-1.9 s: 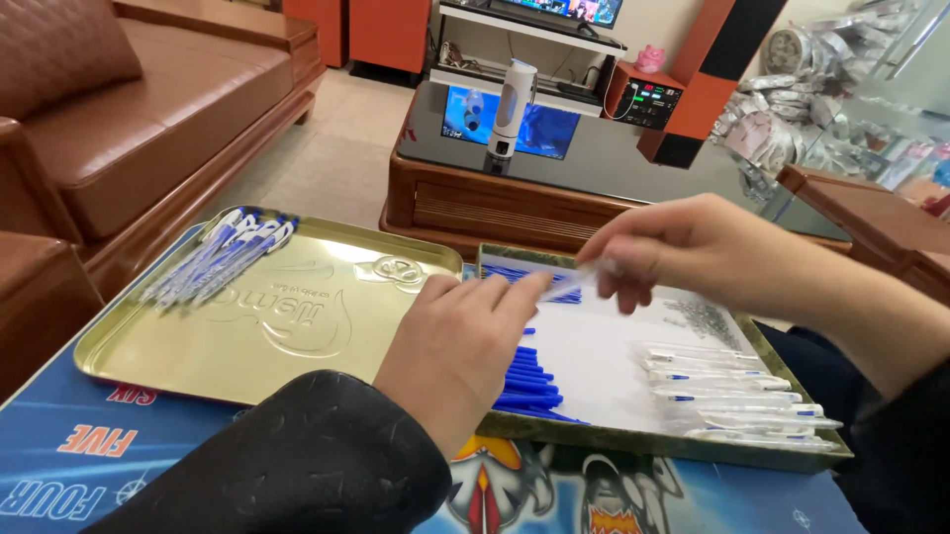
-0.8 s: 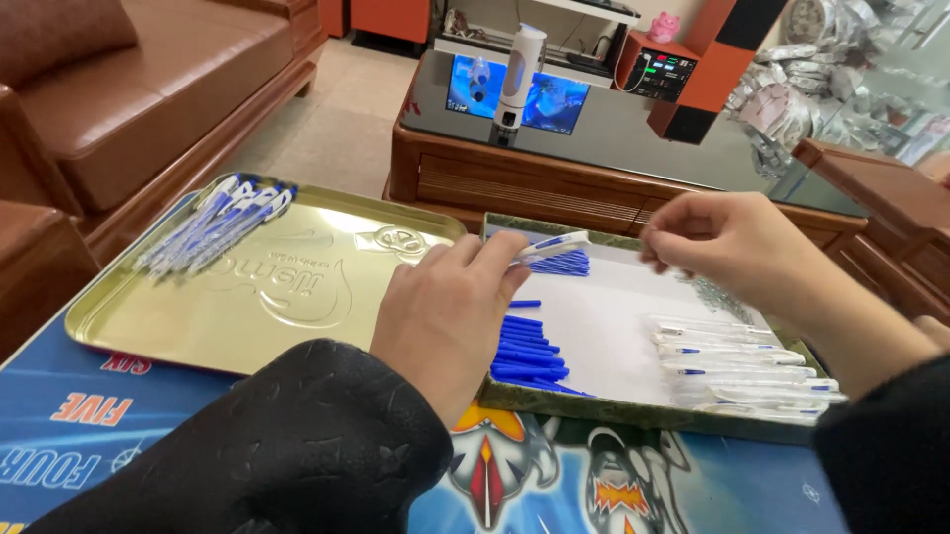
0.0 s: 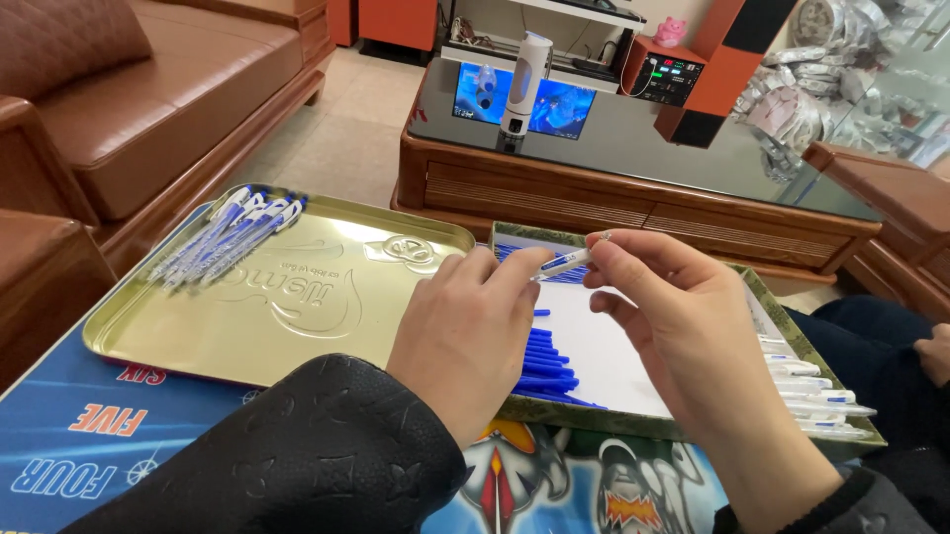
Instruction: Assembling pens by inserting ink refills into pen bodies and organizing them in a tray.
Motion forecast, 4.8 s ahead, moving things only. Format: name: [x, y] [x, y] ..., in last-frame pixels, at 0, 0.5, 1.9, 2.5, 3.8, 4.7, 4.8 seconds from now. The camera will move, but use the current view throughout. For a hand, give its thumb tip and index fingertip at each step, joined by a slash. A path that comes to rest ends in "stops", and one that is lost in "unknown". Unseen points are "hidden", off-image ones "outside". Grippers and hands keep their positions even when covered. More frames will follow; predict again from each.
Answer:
white and clear pen body: [558, 266] [499, 241] [504, 250] [501, 254] [519, 298] [511, 291] [511, 289]
left hand: [530, 288]/[547, 251] [496, 263]/[501, 239] [496, 273]/[496, 251] [502, 271]/[495, 259] [557, 294]/[509, 318] [551, 280]/[498, 319] [550, 283]/[499, 317]
right hand: [600, 250]/[591, 245] [587, 226]/[577, 209] [531, 288]/[532, 284] [602, 265]/[586, 227] [615, 256]/[599, 255] [597, 260]/[582, 271] [583, 267]/[564, 277]

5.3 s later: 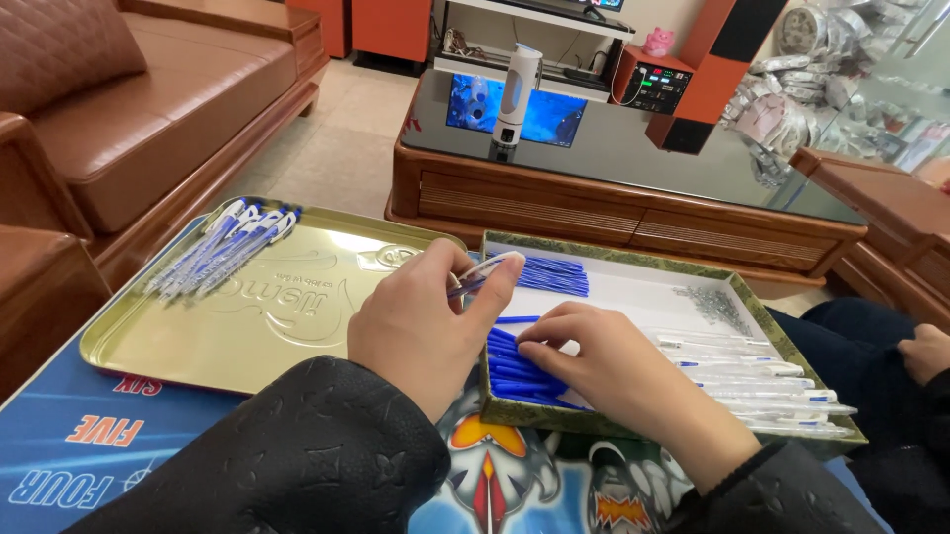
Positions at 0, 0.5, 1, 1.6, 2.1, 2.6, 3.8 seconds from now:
white and clear pen body: [478, 276] [479, 279] [485, 291] [503, 298] [521, 298] [493, 305] [493, 303]
short blue plastic pen tube: hidden [522, 323] [548, 331] [586, 257] [587, 260] [558, 272] [558, 281]
left hand: [514, 259]/[473, 299] [518, 265]/[473, 302] [527, 276]/[482, 314] [525, 296]/[514, 294] [523, 309]/[549, 283] [530, 295]/[520, 302] [525, 299]/[525, 289]
right hand: [525, 346]/[513, 349] [527, 329]/[520, 323] [567, 332]/[551, 335] [575, 264]/[569, 262] [575, 257]/[570, 265] [549, 270]/[545, 278] [544, 278]/[538, 299]

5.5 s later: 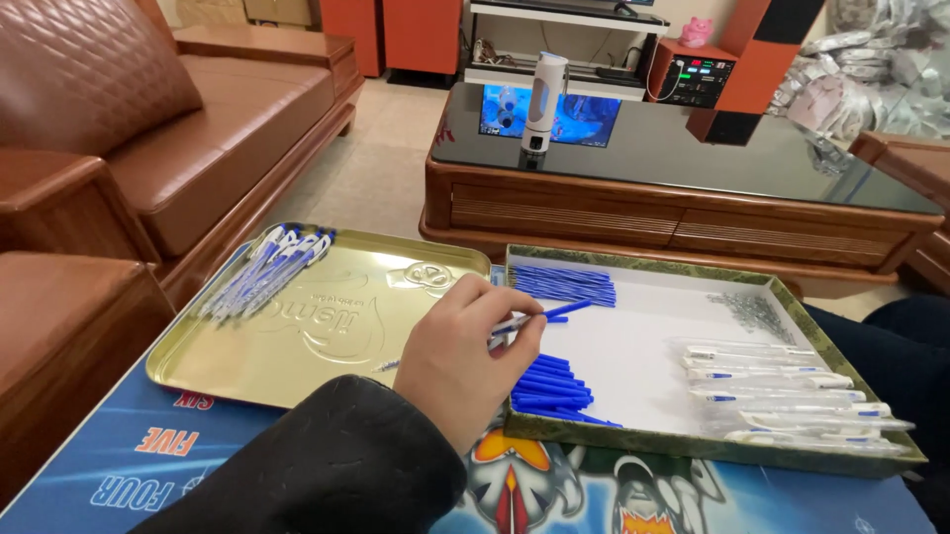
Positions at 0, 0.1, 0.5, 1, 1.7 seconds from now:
white and clear pen body: [505, 326] [499, 321] [485, 282] [500, 300] [516, 302]
short blue plastic pen tube: [564, 310] [559, 299] [538, 256] [544, 282] hidden
left hand: [539, 324]/[538, 313] [540, 311]/[536, 300] [518, 268]/[517, 264] [530, 297]/[527, 284] [525, 314]/[524, 287]

